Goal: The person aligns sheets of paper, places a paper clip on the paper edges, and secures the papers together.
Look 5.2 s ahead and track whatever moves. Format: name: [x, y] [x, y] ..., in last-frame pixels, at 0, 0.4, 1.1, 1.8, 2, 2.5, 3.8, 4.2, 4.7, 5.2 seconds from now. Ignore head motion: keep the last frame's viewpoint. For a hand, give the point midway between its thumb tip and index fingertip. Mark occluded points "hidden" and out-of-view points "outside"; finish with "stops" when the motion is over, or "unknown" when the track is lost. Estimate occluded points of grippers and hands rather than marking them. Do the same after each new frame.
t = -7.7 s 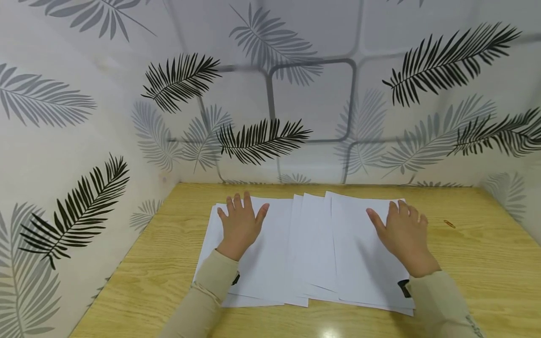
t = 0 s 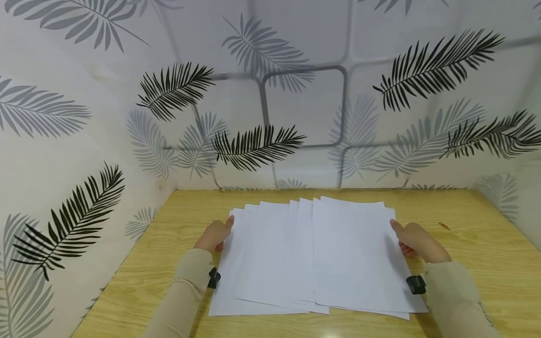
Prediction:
left hand: [235, 224] [238, 223] [244, 221] [247, 220] [249, 220] [254, 220] [259, 218] [262, 218] [269, 219] [272, 218]
right hand: [388, 227] [384, 227] [378, 229] [374, 229] [373, 229] [368, 230] [355, 230] [354, 229] [351, 229] [348, 229]

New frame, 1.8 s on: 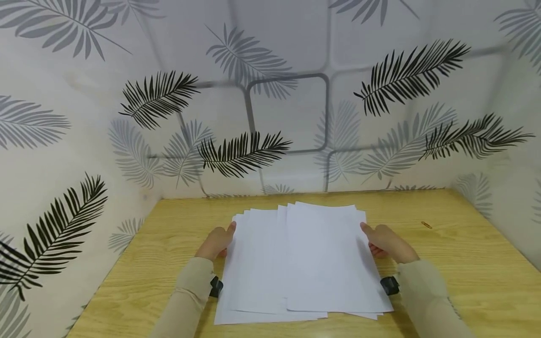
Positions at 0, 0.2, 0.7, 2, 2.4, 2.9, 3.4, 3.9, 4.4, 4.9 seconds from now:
left hand: [236, 227] [238, 226] [243, 226] [248, 223] [251, 223] [257, 225] [260, 224] stops
right hand: [360, 231] [359, 231] [355, 231] [342, 232] [341, 231] [338, 231] [335, 231] [334, 231] [333, 232] [339, 228]

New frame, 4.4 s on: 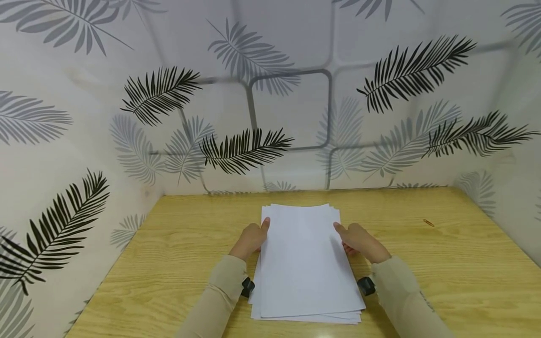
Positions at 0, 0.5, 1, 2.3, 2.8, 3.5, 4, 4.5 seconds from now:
stack of white paper sheets: [304, 259] [305, 259] [304, 259] [307, 261] [307, 258] [310, 247] [312, 236] [316, 218]
left hand: [267, 222] [265, 223] [263, 222] [270, 235] [272, 228] [274, 222] [274, 211] [276, 198]
right hand: [335, 230] [340, 226] [337, 226] [339, 225] [338, 228] [341, 225] [346, 209] [352, 194]

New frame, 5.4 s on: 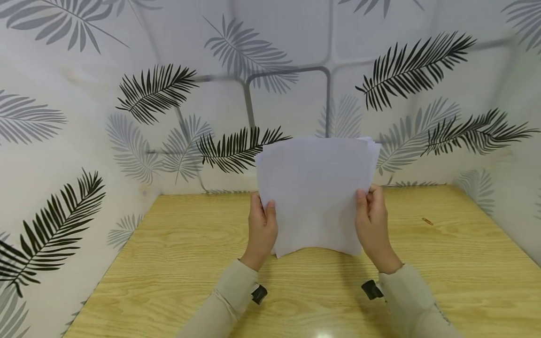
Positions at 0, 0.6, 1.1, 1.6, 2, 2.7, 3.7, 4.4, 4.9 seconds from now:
stack of white paper sheets: [316, 200] [315, 201] [314, 203] [313, 204] [313, 204] [314, 203] [312, 209] [317, 231] [316, 233]
left hand: [274, 194] [277, 197] [277, 197] [272, 185] [269, 180] [272, 188] [266, 190] [272, 193] [273, 196]
right hand: [353, 189] [351, 189] [350, 190] [352, 183] [352, 181] [352, 186] [350, 187] [350, 196] [349, 200]

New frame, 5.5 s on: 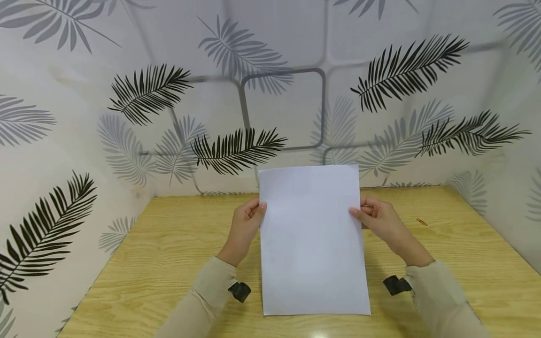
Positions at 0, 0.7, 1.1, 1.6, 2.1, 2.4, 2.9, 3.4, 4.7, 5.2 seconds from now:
right hand: [346, 206] [356, 204] [370, 200] [387, 197] [393, 197] [396, 198] [402, 204] [408, 208] unknown

